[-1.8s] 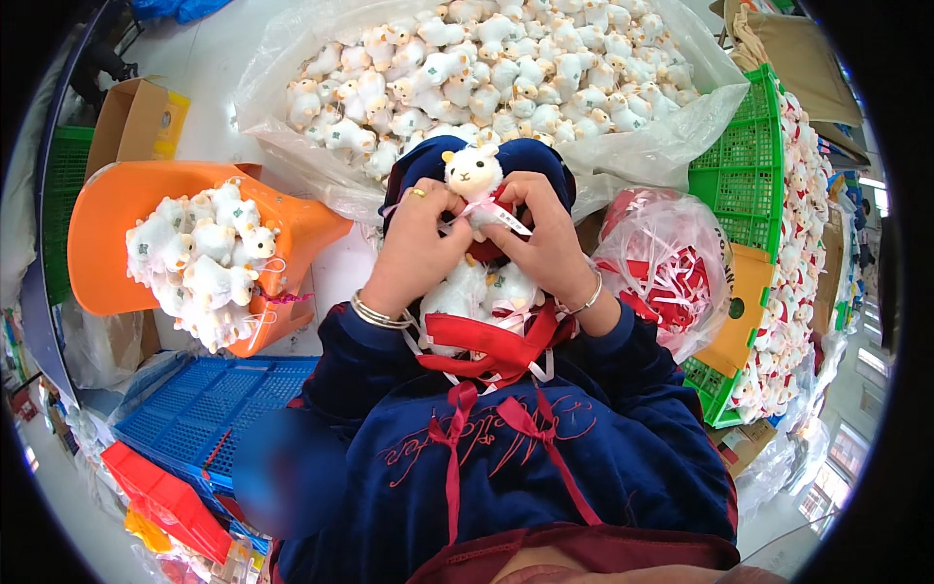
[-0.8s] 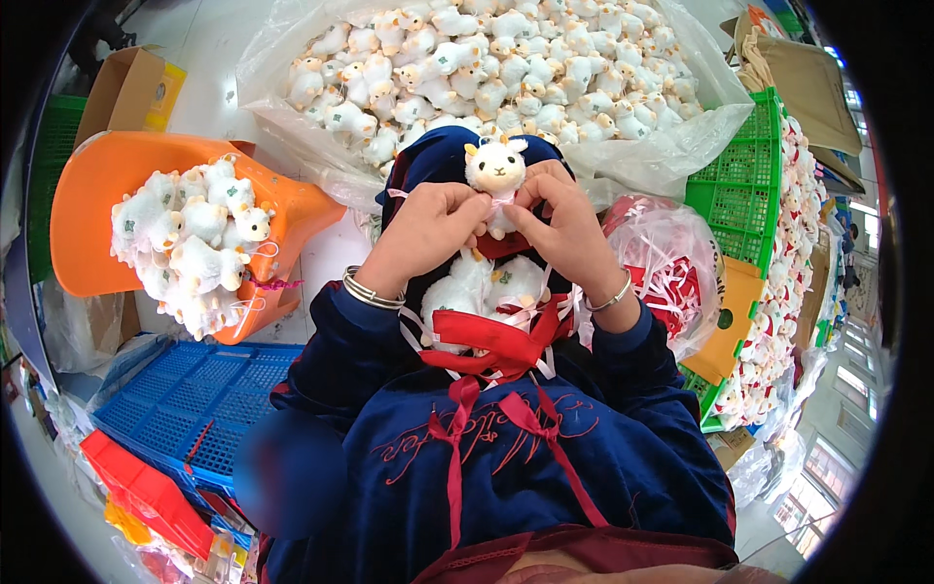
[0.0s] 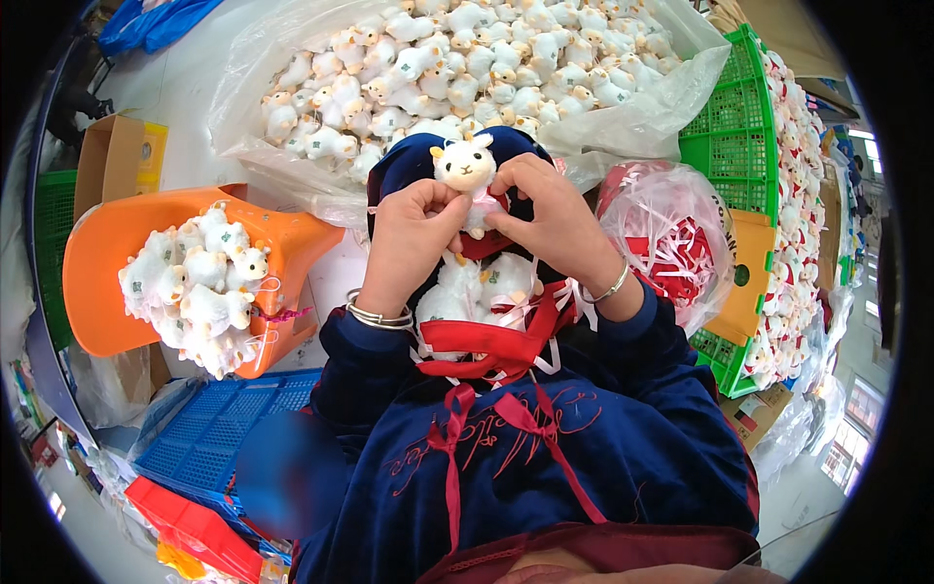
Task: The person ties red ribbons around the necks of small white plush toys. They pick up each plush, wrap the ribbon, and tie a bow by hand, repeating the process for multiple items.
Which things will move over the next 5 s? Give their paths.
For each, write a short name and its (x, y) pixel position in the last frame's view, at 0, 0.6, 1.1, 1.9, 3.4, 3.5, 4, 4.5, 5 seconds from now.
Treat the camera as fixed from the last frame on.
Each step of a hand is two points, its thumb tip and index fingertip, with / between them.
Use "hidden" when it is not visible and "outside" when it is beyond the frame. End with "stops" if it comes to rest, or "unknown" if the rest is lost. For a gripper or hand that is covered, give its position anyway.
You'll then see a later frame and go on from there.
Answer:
red ribbon with pink ties: (483, 201) (482, 193) (480, 189) stops
left hand: (469, 198)/(465, 207) (469, 190)/(470, 198) (467, 185)/(469, 197) (464, 179)/(468, 196) (468, 186)/(470, 193) (470, 192)/(469, 191) (470, 192)/(458, 196) (466, 186)/(460, 185) (459, 187)/(461, 196)
right hand: (491, 215)/(504, 192) (495, 198)/(494, 186) (497, 189)/(498, 191) (500, 194)/(497, 186) (500, 182)/(501, 174) (500, 179)/(501, 173) (501, 178)/(509, 184) (496, 179)/(503, 185) (496, 175)/(501, 185)

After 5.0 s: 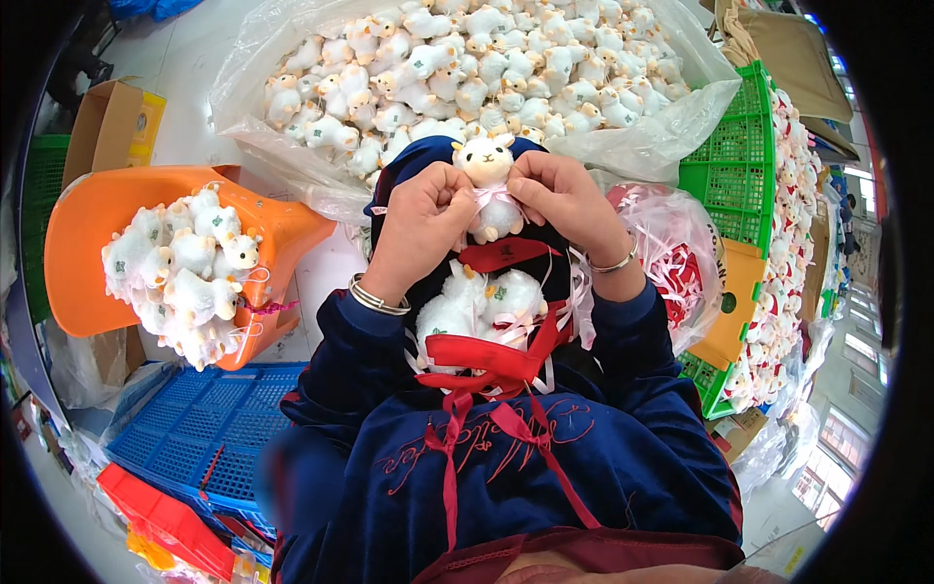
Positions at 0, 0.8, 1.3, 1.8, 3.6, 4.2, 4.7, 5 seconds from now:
white plush lamb: (489, 187) (488, 185) (486, 178) (619, 184) hidden hidden hidden hidden
red ribbon with pink ties: (490, 193) (487, 182) (486, 183) (629, 175) hidden hidden hidden hidden
white plush lamb: (452, 305) (452, 305) (452, 305) (452, 305) (473, 286) (511, 243) (502, 228) (512, 241)
red ribbon with pink ties: (502, 254) (502, 254) (502, 254) (502, 254) (580, 177) (542, 189) (599, 165) (615, 133)
left hand: (470, 194)/(471, 204) (488, 186)/(461, 195) (500, 216)/(462, 175) (489, 206)/(492, 167) (467, 297)/(460, 255) (487, 267)/(514, 236) (498, 243)/(480, 174) (508, 258)/(496, 189)
right hand: (508, 186)/(512, 197) (510, 180)/(513, 182) (508, 200)/(512, 167) (632, 188)/(628, 174) (595, 179)/(568, 181) (557, 192)/(536, 198) (616, 156)/(596, 128) (617, 136)/(600, 131)

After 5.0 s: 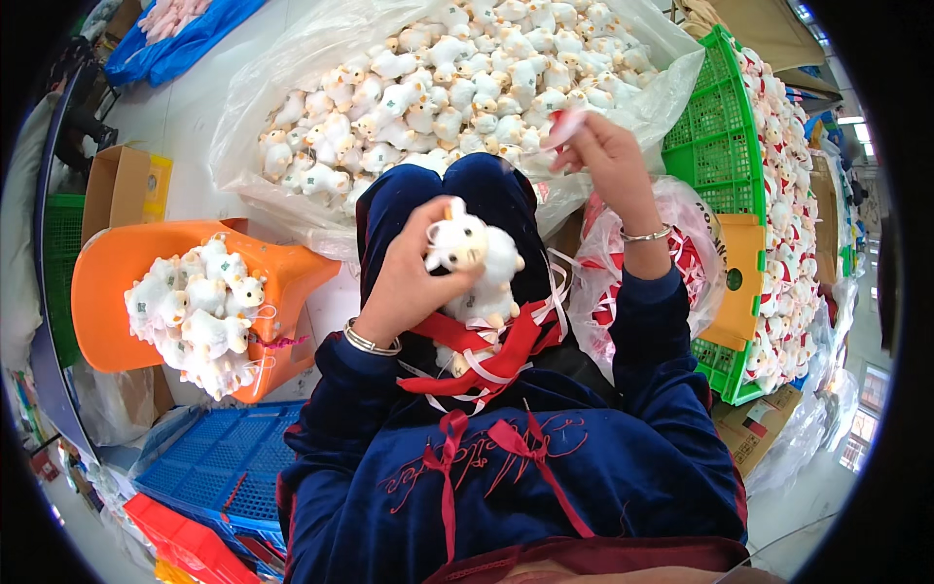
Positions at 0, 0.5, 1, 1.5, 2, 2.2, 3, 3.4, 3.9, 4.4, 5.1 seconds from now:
white plush lamb: (474, 248) (482, 251) (481, 248) (486, 238) (495, 225) (484, 224) (436, 216) (434, 216) (451, 214) (448, 211) (467, 204)
red ribbon with pink ties: (562, 128) (508, 194) (495, 198) (465, 195) (446, 223) (447, 228) (464, 199) (464, 192) (482, 193) (429, 217) (450, 212)
left hand: (476, 266)/(457, 204) (481, 280)/(475, 213) (476, 265)/(471, 200) (482, 248)/(466, 180) (459, 227)/(449, 211) (453, 242)/(445, 223) (445, 221)/(440, 207) (446, 220)/(445, 202) (461, 222)/(448, 219) (456, 217)/(437, 220) (472, 218)/(450, 212)
right hand: (565, 131)/(550, 131) (485, 208)/(489, 200) (473, 215)/(462, 198) (492, 250)/(467, 213) (502, 238)/(470, 189) (486, 244)/(470, 202) outside (514, 188)/(508, 200) (475, 198)/(472, 197) (470, 197)/(480, 202) (489, 202)/(495, 201)

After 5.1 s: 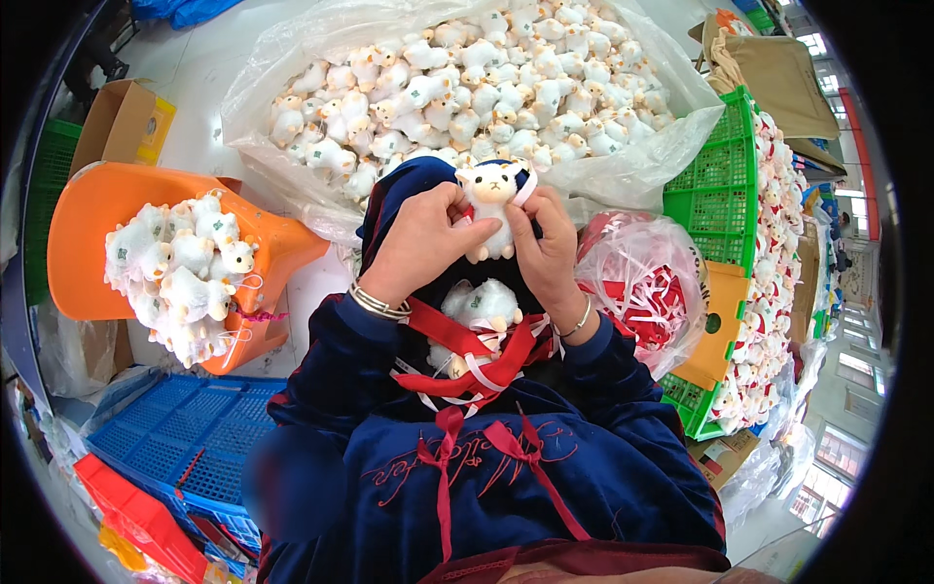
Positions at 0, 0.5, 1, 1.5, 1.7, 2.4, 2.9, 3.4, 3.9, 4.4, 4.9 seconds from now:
white plush lamb: (489, 209) (463, 207) (469, 212) (475, 210) (477, 211) (470, 215) (470, 215) (482, 215) (474, 216) (476, 218) (468, 224)
red ribbon with pink ties: (468, 213) (458, 201) (465, 200) (462, 197) (464, 197) (477, 192) (464, 194) (477, 192) (465, 202) (474, 190) (469, 202)
left hand: (489, 223)/(465, 214) (449, 205)/(442, 212) (462, 209)/(458, 205) (480, 210)/(460, 192) (482, 213)/(464, 195) (471, 184)/(463, 194) (450, 161)/(435, 141) (491, 220)/(461, 181) (496, 229)/(449, 167) (478, 216)/(469, 189) (459, 210)/(451, 207)
right hand: (508, 211)/(514, 211) (468, 201)/(476, 196) (475, 200)/(481, 193) (495, 186)/(491, 182) (499, 183)/(497, 183) (474, 207)/(472, 198) (477, 209)/(475, 198) (495, 200)/(490, 188) (475, 213)/(472, 203) (484, 201)/(482, 193) (480, 214)/(482, 198)

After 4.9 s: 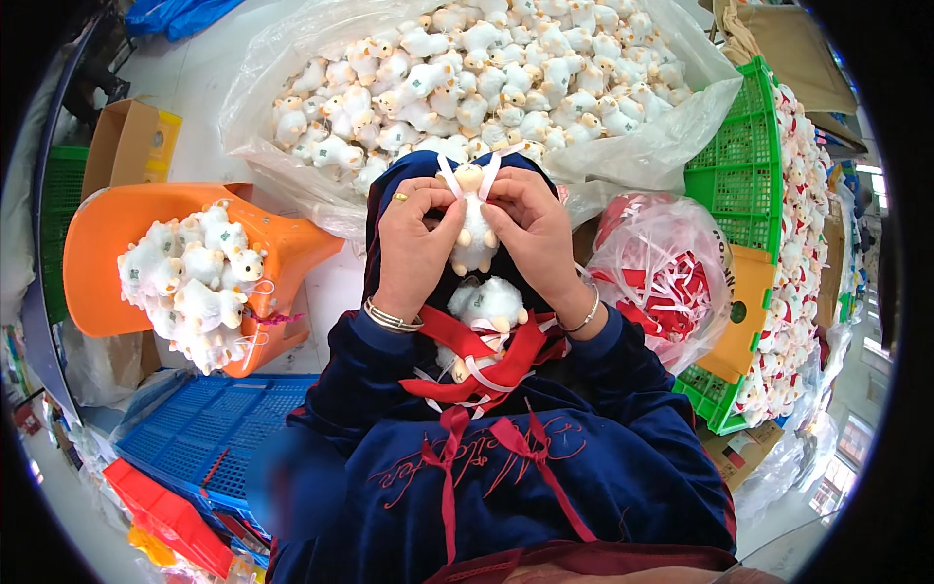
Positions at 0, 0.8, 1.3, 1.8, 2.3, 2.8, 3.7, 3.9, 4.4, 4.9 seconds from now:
red ribbon with pink ties: (471, 196) (469, 193) (484, 195) (487, 192) (476, 189) (465, 207) (484, 202) (486, 201) (474, 215) (478, 211)
left hand: (462, 205)/(453, 202) (473, 203)/(476, 190) (473, 200)/(473, 188) (474, 195)/(473, 184) (467, 190)/(467, 176) (476, 206)/(472, 195) (470, 210)/(471, 200) (465, 213)/(467, 202) (469, 226)/(472, 214) (477, 220)/(477, 220)
right hand: (484, 208)/(485, 191) (478, 206)/(477, 200) (500, 175)/(490, 174) (502, 163)/(496, 170) (487, 206)/(482, 205) (476, 199)/(471, 190) (513, 152)/(509, 178) (519, 150)/(521, 182) (473, 218)/(471, 199) (479, 214)/(482, 206)

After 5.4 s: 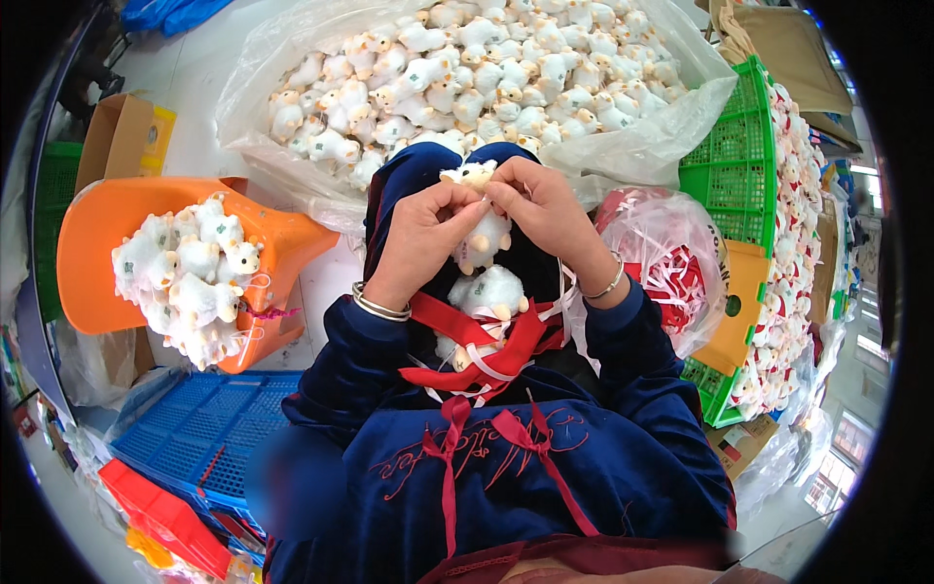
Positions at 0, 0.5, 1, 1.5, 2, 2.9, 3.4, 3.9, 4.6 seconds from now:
right hand: (487, 188)/(492, 195) (497, 184)/(495, 196) (568, 128)/(554, 133) (532, 158)/(530, 177) (541, 178)/(534, 170) (503, 214)/(499, 208) (497, 204)/(499, 196) (497, 208)/(498, 200) (500, 188)/(507, 186)

